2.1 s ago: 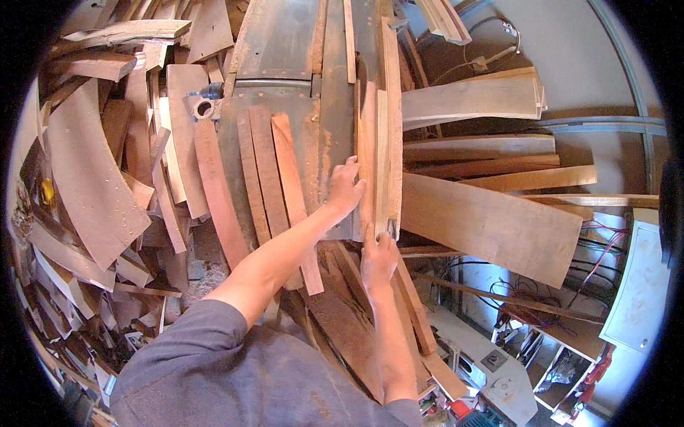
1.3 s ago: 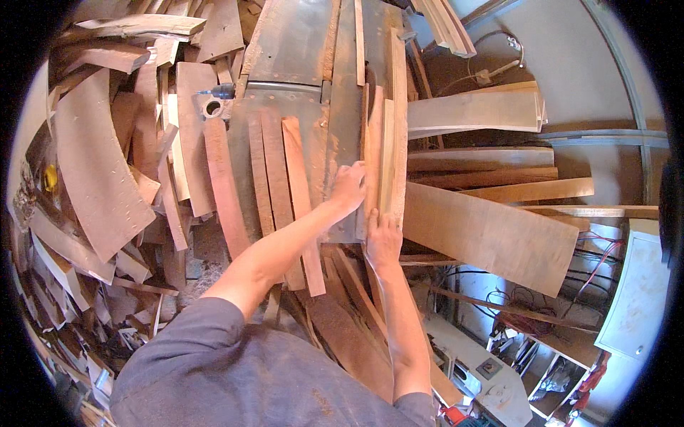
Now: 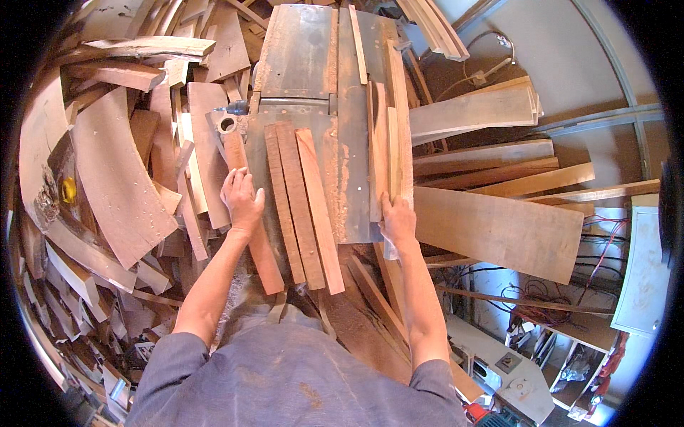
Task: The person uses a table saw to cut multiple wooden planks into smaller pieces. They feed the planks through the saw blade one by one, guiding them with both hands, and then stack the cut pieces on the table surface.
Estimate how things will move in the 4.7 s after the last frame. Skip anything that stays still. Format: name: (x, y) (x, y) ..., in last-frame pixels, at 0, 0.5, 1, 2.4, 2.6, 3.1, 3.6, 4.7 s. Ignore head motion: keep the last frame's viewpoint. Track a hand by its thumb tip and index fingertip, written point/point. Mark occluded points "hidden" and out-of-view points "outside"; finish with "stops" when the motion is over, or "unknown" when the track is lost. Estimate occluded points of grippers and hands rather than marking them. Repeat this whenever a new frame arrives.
pale orange wooden plank: (379, 147) (378, 141) (379, 134) (377, 113) (378, 110) (377, 102) (376, 93) (374, 33)
thin brown wood strip: hidden hidden hidden (370, 117) (370, 113) (370, 106) (368, 98) (370, 97)
left hand: (259, 192)/(251, 177) (259, 192)/(250, 176) (256, 194)/(250, 177) (256, 196)/(249, 180) (256, 196)/(249, 181) (255, 198)/(249, 182) (255, 200)/(248, 183) (255, 217)/(248, 206)
right hand: (385, 221)/(387, 194) (387, 212)/(387, 186) (387, 203)/(387, 176) (388, 178)/(386, 154) (388, 173)/(386, 149) (388, 162)/(385, 141) (386, 156)/(384, 128) (386, 62)/(387, 59)

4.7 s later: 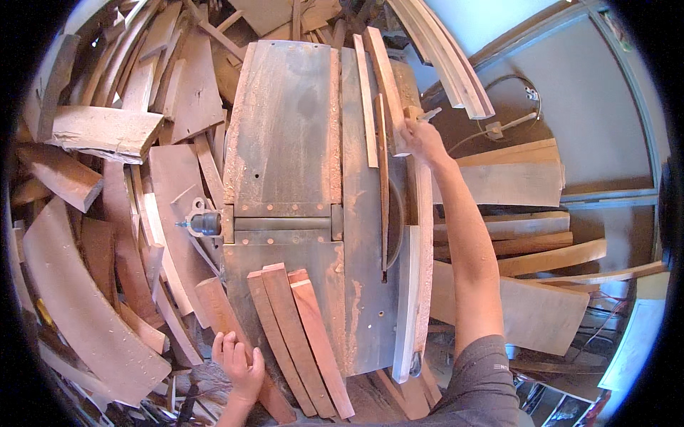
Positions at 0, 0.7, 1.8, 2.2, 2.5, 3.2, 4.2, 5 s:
pale orange wooden plank: (387, 90) (412, 88) (363, 350) (362, 226) (348, 217) (349, 377) (339, 316) (303, 317)
brown and orange wooden plank: (279, 344) (279, 344) (279, 344) (279, 344) (279, 344) (279, 344) (282, 344) (337, 368)
thin brown wood strip: (384, 179) (384, 179) (384, 179) (368, 113) hidden hidden hidden hidden
left hand: (253, 355)/(243, 349) (255, 351)/(245, 344) (250, 323)/(240, 310) (255, 329)/(247, 317) (253, 330)/(247, 319) (272, 356)/(240, 338) (270, 350)/(253, 331) (329, 358)/(349, 360)
right hand: (402, 135)/(403, 129) (433, 118)/(451, 123) (360, 411)/(363, 393) (357, 296)/(354, 297) (347, 317)/(345, 303) outside/(349, 417) (338, 384)/(353, 359) (345, 421)/(352, 401)

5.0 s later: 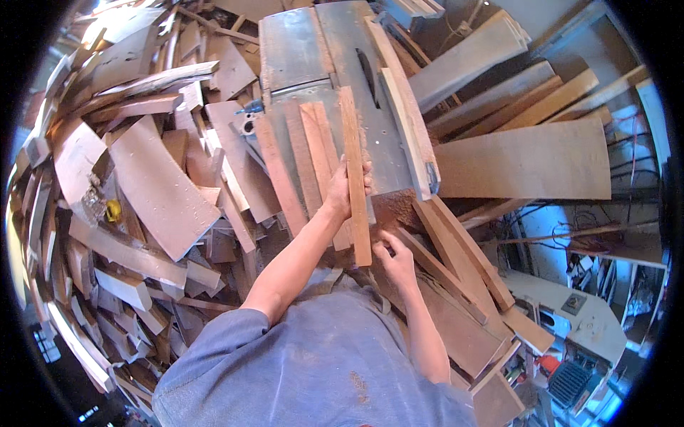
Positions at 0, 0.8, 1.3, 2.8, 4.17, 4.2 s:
brown and orange wooden plank: (355, 176) (400, 205) (390, 206) (402, 163) (400, 141) (399, 140)
left hand: (342, 156)/(362, 163) (400, 276)/(401, 253) (404, 213)/(389, 203) (397, 163)/(389, 147) (404, 167)/(396, 153) (404, 166)/(396, 153)
right hand: (376, 247)/(382, 231) (410, 272)/(402, 273) (399, 280)/(412, 274) (419, 223)/(412, 241) (418, 198)/(410, 213) (418, 197)/(410, 212)

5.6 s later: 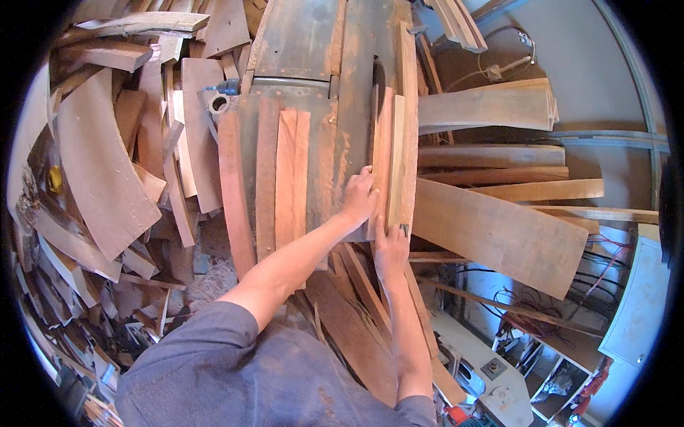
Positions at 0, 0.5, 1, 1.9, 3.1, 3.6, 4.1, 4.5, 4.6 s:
brown and orange wooden plank: (383, 162) (382, 158) (382, 147) (383, 130) (382, 108) (383, 101) (382, 93) (382, 85) (382, 84)
left hand: (375, 192)/(373, 176) (375, 188)/(373, 171) (264, 165)/(254, 149) (247, 163)/(233, 147) (246, 166)/(233, 153) stops
right hand: (382, 239)/(383, 218) (385, 231)/(384, 207) (387, 218)/(386, 195) (387, 201)/(387, 175) (388, 177)/(388, 150) (390, 164)/(389, 141) (389, 160)/(389, 131) (391, 147)/(389, 122) (391, 146)/(389, 121)

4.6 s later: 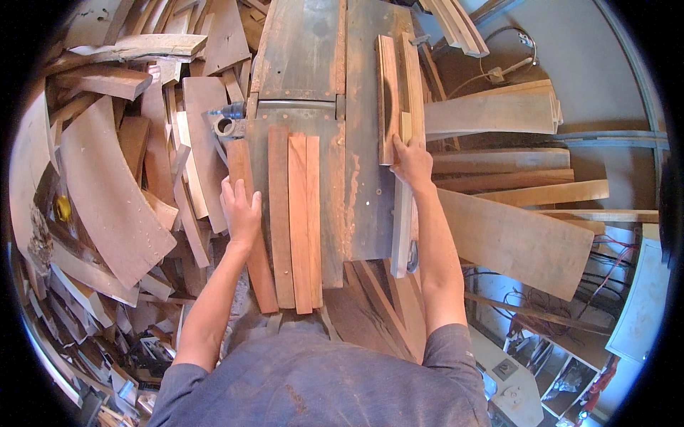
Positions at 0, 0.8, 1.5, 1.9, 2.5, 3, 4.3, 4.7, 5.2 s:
brown and orange wooden plank: (387, 99) (388, 74) (388, 21) (415, 16) (371, 225) (331, 220) (349, 226) (333, 224) (333, 228)
dark brown wooden plank: (279, 217) (279, 217) (279, 217) (279, 217) (279, 217) (284, 214) (281, 219) (283, 243) (288, 252)
left hand: (256, 195)/(243, 182) (254, 198)/(240, 184) (259, 217)/(241, 202) (262, 210)/(244, 193) (283, 213)/(269, 195) (289, 215)/(273, 198) (289, 228)/(273, 201) (278, 251)/(272, 224) (297, 247)/(292, 230)
right hand: (399, 162)/(396, 137) (399, 127)/(394, 107) (392, 44)/(402, 45) (426, 26)/(426, 31) (376, 289)/(380, 274) (335, 279)/(347, 266) (341, 292)/(346, 279) (324, 293)/(346, 278) (330, 296)/(349, 282)

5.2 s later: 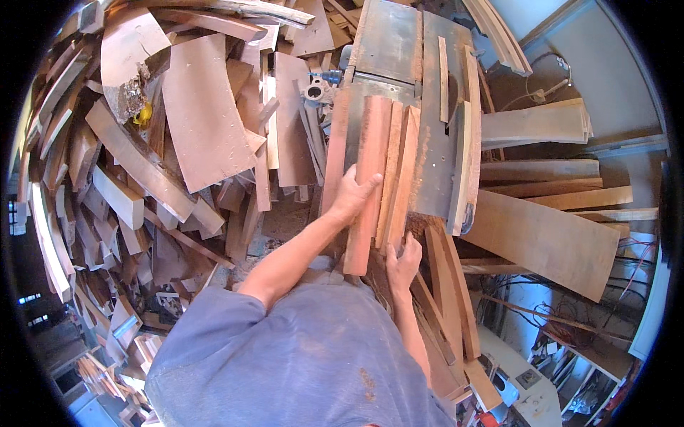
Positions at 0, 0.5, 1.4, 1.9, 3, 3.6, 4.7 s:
pale orange wooden plank: (390, 173) (390, 173) (390, 173) (400, 180) (386, 169) (386, 169) (369, 294)
brown and orange wooden plank: (404, 179) (404, 181) (404, 171) (418, 183) (401, 172) (400, 171) (387, 305)
dark brown wooden plank: (367, 185) (364, 178) (353, 163) stops
salmon-colored wooden plank: (382, 160) (382, 160) (382, 160) (374, 164) (374, 164) (374, 164) (353, 167)
left hand: (380, 174)/(372, 168) (366, 174)/(352, 159) (362, 160)/(347, 133) (382, 188)/(384, 173) (311, 131)/(310, 126) (309, 125)/(306, 120) (384, 163)/(386, 140)
right hand: (389, 246)/(409, 234) (353, 249)/(364, 234) (371, 232)/(406, 211) (393, 239)/(418, 220) (365, 244)/(401, 223) (359, 234)/(400, 218) (330, 348)/(370, 342)

